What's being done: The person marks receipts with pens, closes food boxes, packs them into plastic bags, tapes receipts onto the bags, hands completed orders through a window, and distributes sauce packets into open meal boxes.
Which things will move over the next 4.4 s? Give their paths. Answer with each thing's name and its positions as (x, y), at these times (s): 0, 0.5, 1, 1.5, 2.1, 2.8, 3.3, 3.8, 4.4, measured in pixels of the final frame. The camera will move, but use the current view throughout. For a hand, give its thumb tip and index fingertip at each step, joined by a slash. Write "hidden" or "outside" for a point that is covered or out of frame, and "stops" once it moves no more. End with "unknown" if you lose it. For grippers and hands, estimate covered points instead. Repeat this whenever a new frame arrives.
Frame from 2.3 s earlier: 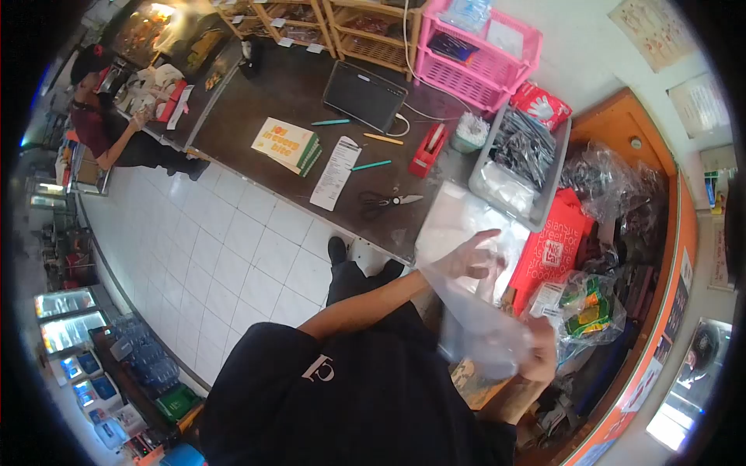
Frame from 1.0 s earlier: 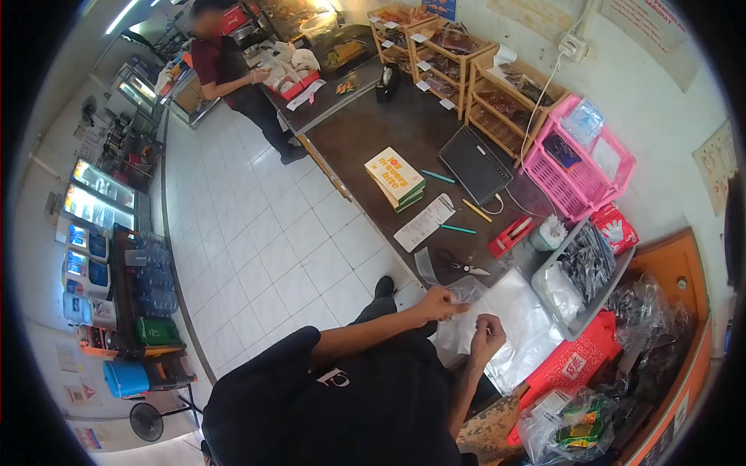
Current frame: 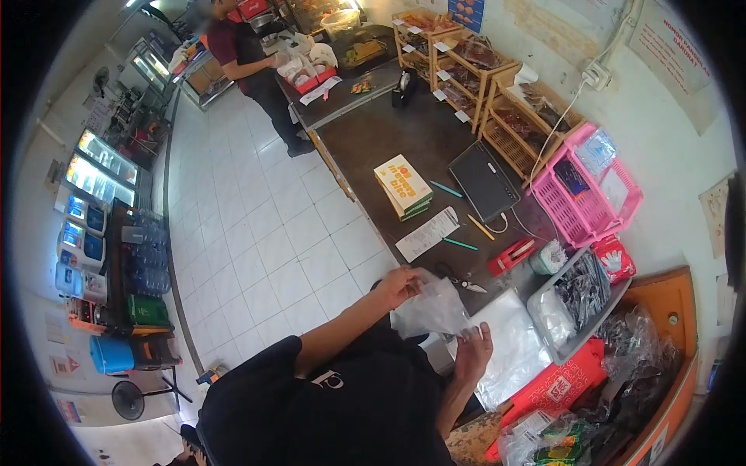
clear plastic bag: (431, 308) (451, 295) (450, 295) (437, 288) (443, 312) (426, 313) (442, 302) (389, 253) (322, 101)
printed cardboard food box: (402, 183) (402, 183) (402, 183) (402, 183) (402, 183) (402, 183) (402, 183) (402, 183) (405, 159)
left hand: (425, 273)/(422, 274) (432, 274)/(432, 271) (431, 266)/(436, 259) (449, 293)/(453, 291) (438, 289)/(443, 288) (447, 293)/(451, 294) (415, 273)/(419, 268) (333, 236)/(335, 233) (348, 102)/(351, 107)
right hand: (479, 331)/(476, 326) (492, 311)/(500, 311) (478, 308)/(481, 303) (448, 297)/(452, 298) (466, 304)/(470, 309) (427, 307)/(433, 304) (490, 320)/(499, 320) (434, 264)/(441, 243) (393, 178)/(426, 155)

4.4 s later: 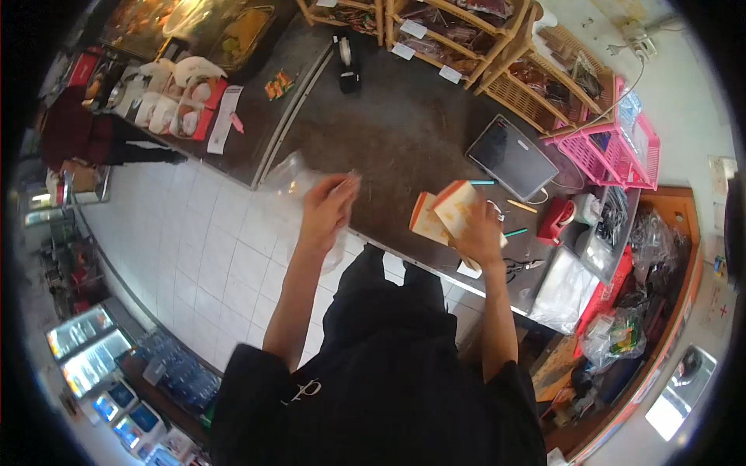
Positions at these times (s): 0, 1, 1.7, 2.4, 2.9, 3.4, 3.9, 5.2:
clear plastic bag: (297, 204) (328, 169) (331, 165) (341, 160) (340, 169) (339, 172) (341, 173) (374, 169)
printed cardboard food box: (458, 210) (327, 164) (332, 146) stops
printed cardboard food box: (430, 221) (430, 221) (430, 221) (327, 209) (356, 170) (366, 173) (358, 175) (367, 173)
left hand: (348, 184)/(351, 183) (288, 199)/(286, 194) (280, 173)/(285, 168) (277, 171)/(280, 160) (316, 191)/(307, 180) (315, 192)/(313, 180) (316, 180)/(312, 169) (356, 191)/(329, 169)
right hand: (452, 238)/(480, 191) (340, 190)/(329, 162) (378, 214)/(369, 170) (323, 227)/(279, 169) (338, 189)/(334, 143) (367, 181)/(371, 152) (425, 159)/(425, 157) (408, 171)/(412, 177)

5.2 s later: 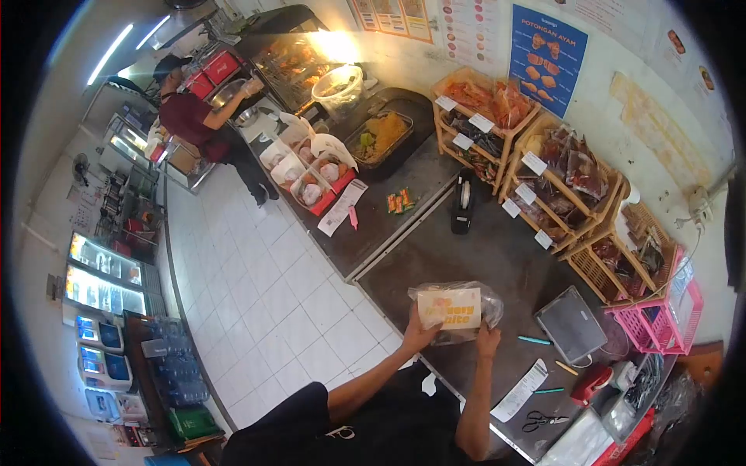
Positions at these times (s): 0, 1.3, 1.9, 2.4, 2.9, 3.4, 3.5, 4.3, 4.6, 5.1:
clear plastic bag: (457, 310) (464, 314) (457, 310) (449, 295) (449, 302) (412, 294) (406, 291) (400, 284) (430, 300) (495, 334)
printed cardboard food box: (449, 309) (439, 299) (449, 303) (448, 299) (449, 305) (445, 306) (446, 304) (446, 310) (449, 314) (468, 323)
left hand: (437, 323)/(422, 298) (460, 333)/(463, 332) (416, 287)/(414, 286) (423, 267)/(426, 271) (410, 279)/(415, 284) (432, 313)/(431, 300) (434, 316)/(430, 302) (426, 303)/(422, 275) (407, 318)/(402, 295) (426, 321)/(426, 294)
right hand: (483, 319)/(484, 324) (500, 353)/(501, 348) (447, 312)/(443, 297) (434, 307)/(452, 279) (419, 310)/(430, 279) (420, 321)/(427, 301) (421, 321)/(427, 302) (420, 307)/(420, 288) (427, 333)/(432, 289) (500, 361)/(503, 356)

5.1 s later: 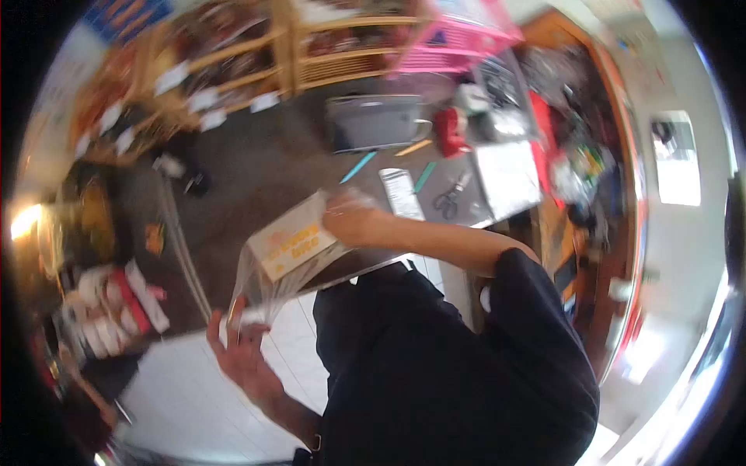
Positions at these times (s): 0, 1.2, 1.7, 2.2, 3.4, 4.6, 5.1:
clear plastic bag: (297, 247) (345, 228) (344, 233) (360, 235) (329, 228) (352, 282) (372, 339)
printed cardboard food box: (305, 270) (305, 270) (305, 270) hidden hidden (349, 275) (356, 253)
printed cardboard food box: (291, 238) (342, 224) (342, 224) (342, 224) (342, 224) (348, 287) (371, 324)
thin clear plastic glove: hidden (560, 117) (537, 111) (318, 252) hidden hidden hidden
left hand: (238, 336)/(218, 308) (305, 286)/(282, 282) (309, 313)/(289, 306) (299, 289)/(278, 275) (318, 254)/(305, 234) (316, 304)/(323, 290) (269, 389)/(274, 379)
right hand: (345, 235)/(343, 227) (564, 122)/(564, 119) (549, 117)/(547, 106) (364, 247)/(350, 245) (334, 237)/(325, 208) (362, 233)/(333, 247) (398, 242)/(333, 259)

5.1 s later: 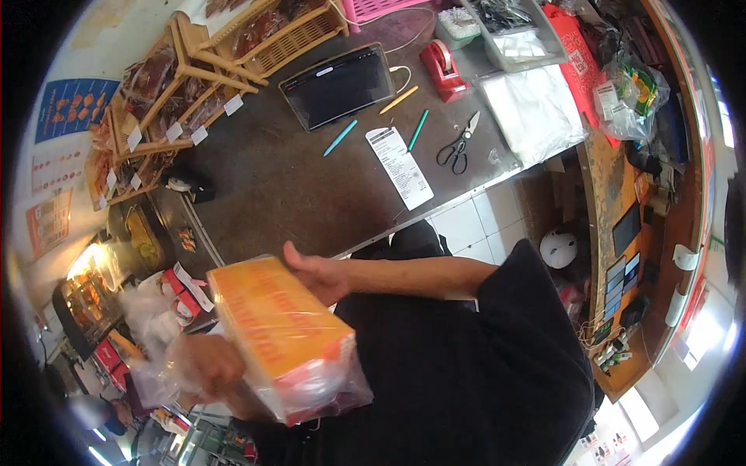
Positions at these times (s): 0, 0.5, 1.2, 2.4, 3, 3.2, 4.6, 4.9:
clear plastic bag: (268, 344) (305, 220) (339, 208) (338, 207) (331, 209) (332, 209) (329, 221) (328, 221)
printed cardboard food box: (337, 228) (346, 208) (373, 187) stops
printed cardboard food box: (283, 326) (318, 218) (340, 211) stops
thin white cable tie: hidden hidden hidden (396, 109) (338, 191) (369, 192) (332, 210) (332, 210)
left hand: (180, 371)/(186, 366) (274, 217)/(274, 216) (337, 204)/(337, 203) (345, 191)/(339, 193) (335, 189)/(333, 188) (334, 186)/(332, 190) (317, 223)/(329, 213) (317, 223)/(330, 213)
right hand: (286, 251)/(251, 266) (349, 241)/(342, 194) (453, 15)/(456, 11) (400, 88)/(402, 85) (346, 199)/(347, 196) (370, 191)/(369, 188) (339, 205)/(340, 199) (339, 208)/(342, 197)

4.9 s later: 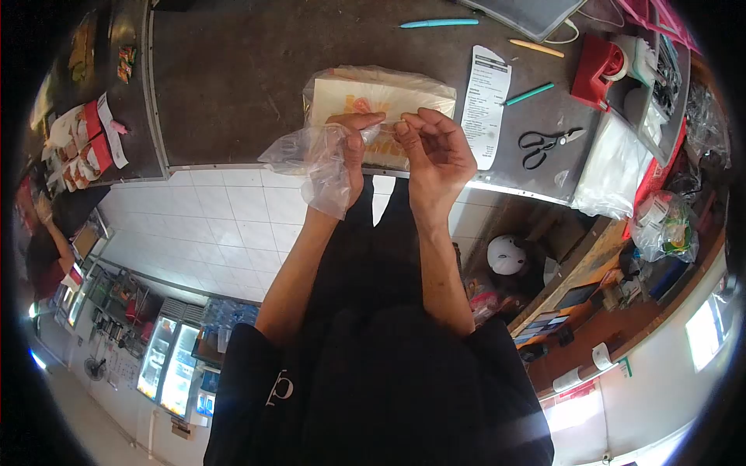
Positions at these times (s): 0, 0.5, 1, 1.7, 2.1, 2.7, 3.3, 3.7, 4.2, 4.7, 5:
clear plastic bag: (359, 126) (358, 126) (359, 127) (370, 122) (370, 122) (370, 122) (370, 122) (370, 122) (369, 121) (373, 119) (478, 172)
printed cardboard food box: (380, 116) (380, 116) (380, 116) (380, 116) (380, 116) (380, 116) (380, 116) (380, 116) (367, 116) (370, 120) (477, 176)
white paper receipt: (485, 106) (485, 106) (485, 106) (485, 106) (485, 106) (485, 106) (542, 107) (481, 191) (411, 127) (419, 129) (520, 208)
strip of clear tape: hidden hidden hidden hidden (614, 115) (601, 140) (557, 110) (506, 152) (412, 103) hidden hidden
left hand: (358, 134)/(378, 122) (358, 134)/(377, 122) (359, 130)/(380, 124) (391, 269)/(387, 251) (604, 105)/(601, 119) (593, 107)/(588, 101) (516, 94)/(515, 91) (464, 141)/(461, 132) (352, 96)/(319, 82) (338, 113)/(331, 85) (498, 177)/(485, 132)
right hand: (405, 127)/(418, 113) (402, 131)/(421, 115) (389, 125)/(396, 114) (611, 106)/(615, 113) (610, 127)/(601, 126) (601, 173)/(599, 177) (579, 128)/(587, 135) (533, 175)/(541, 178) (446, 110)/(453, 113) (467, 123)/(450, 119) (530, 203)/(516, 176)

